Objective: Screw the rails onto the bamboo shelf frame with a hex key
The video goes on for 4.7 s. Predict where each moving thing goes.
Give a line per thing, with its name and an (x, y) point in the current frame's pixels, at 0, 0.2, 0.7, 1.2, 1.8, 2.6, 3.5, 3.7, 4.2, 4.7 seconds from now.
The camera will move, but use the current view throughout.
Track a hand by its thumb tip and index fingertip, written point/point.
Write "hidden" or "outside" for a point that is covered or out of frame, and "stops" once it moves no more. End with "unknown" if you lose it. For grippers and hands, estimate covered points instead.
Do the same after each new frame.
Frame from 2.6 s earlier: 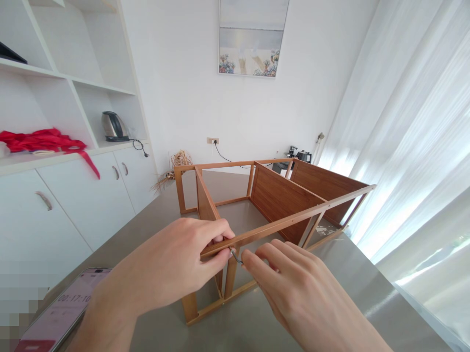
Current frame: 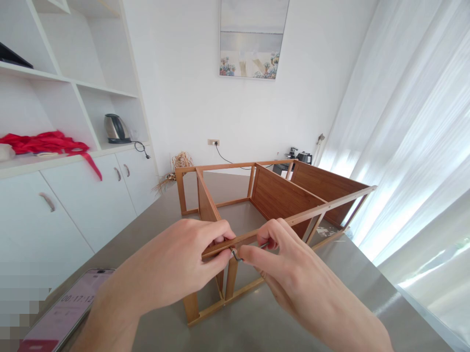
silver L-shaped hex key: (239, 259) (239, 262) (238, 268) (241, 263) (242, 263) (238, 260) (246, 249) (242, 261) (240, 259) (238, 259)
right hand: (269, 260)/(240, 262) (258, 262)/(247, 272) (258, 268)/(250, 286) (260, 265)/(251, 280) (260, 266)/(248, 277) (270, 265)/(240, 265) (258, 263)/(254, 273) (261, 262)/(243, 268) (261, 258)/(239, 261) (264, 259)/(239, 262)

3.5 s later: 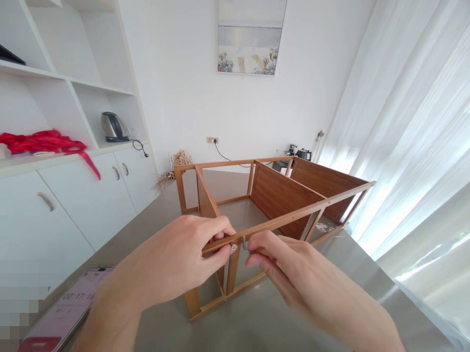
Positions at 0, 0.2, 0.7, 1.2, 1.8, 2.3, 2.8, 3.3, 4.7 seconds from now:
silver L-shaped hex key: (245, 245) (241, 257) (239, 255) (238, 254) (239, 259) (239, 260) (240, 264) (238, 253) (238, 259)
right hand: (257, 258)/(254, 269) (261, 257)/(242, 264) (261, 254)/(239, 257) (264, 254)/(239, 258) (251, 266)/(249, 279) (248, 270)/(246, 282) (251, 273)/(254, 289) (261, 256)/(245, 262) (251, 269)/(251, 286)

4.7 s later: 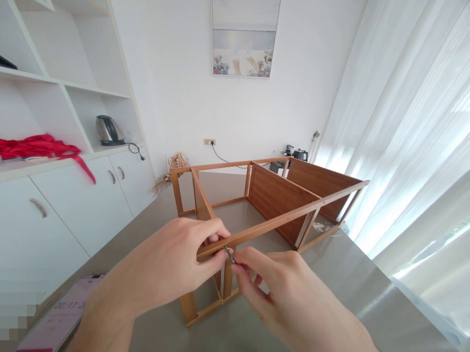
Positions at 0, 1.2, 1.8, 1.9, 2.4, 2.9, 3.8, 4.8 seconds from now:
right hand: (246, 271)/(247, 288) (256, 264)/(241, 268) (256, 261)/(237, 264) (258, 260)/(236, 262) (262, 258)/(241, 268) (259, 258)/(234, 260) (245, 269)/(244, 284) (251, 267)/(252, 282)

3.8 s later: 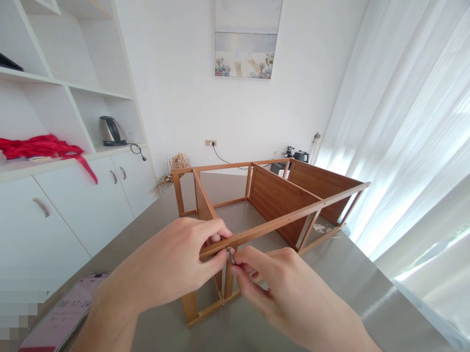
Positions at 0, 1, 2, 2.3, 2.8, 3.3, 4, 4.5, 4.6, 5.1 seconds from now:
silver L-shaped hex key: (234, 263) (233, 261) (234, 262) (235, 263) (234, 252) (234, 255) (228, 260) stops
right hand: (246, 269)/(244, 283) (252, 267)/(253, 282) (243, 268)/(247, 284) (246, 268)/(251, 285) (257, 259)/(238, 257) (260, 257)/(238, 254) (260, 257)/(237, 264) (259, 256)/(238, 260) stops

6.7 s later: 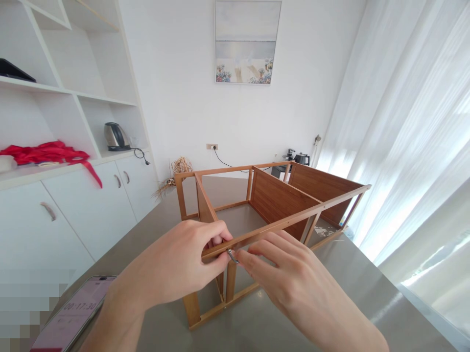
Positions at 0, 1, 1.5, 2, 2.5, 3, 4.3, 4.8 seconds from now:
right hand: (254, 260)/(238, 262) (257, 258)/(240, 256) (259, 258)/(239, 256) (260, 260)/(240, 256) (253, 263)/(244, 268) (250, 261)/(251, 275) (240, 273)/(257, 291) (243, 268)/(252, 285)

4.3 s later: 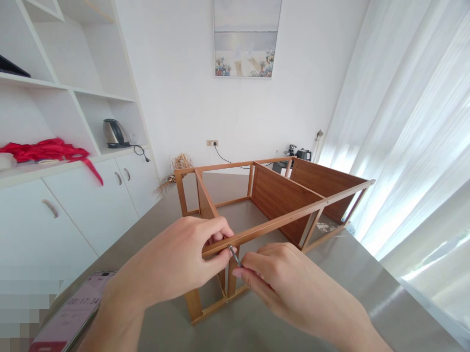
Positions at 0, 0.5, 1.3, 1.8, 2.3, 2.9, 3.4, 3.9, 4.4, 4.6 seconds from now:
right hand: (240, 270)/(258, 288) (244, 265)/(253, 282) (251, 260)/(239, 262) (256, 257)/(238, 255) (256, 256)/(235, 257) (253, 258)/(236, 258) (255, 257)/(236, 258) (253, 259)/(237, 261) (249, 259)/(247, 269) (244, 270)/(256, 286)

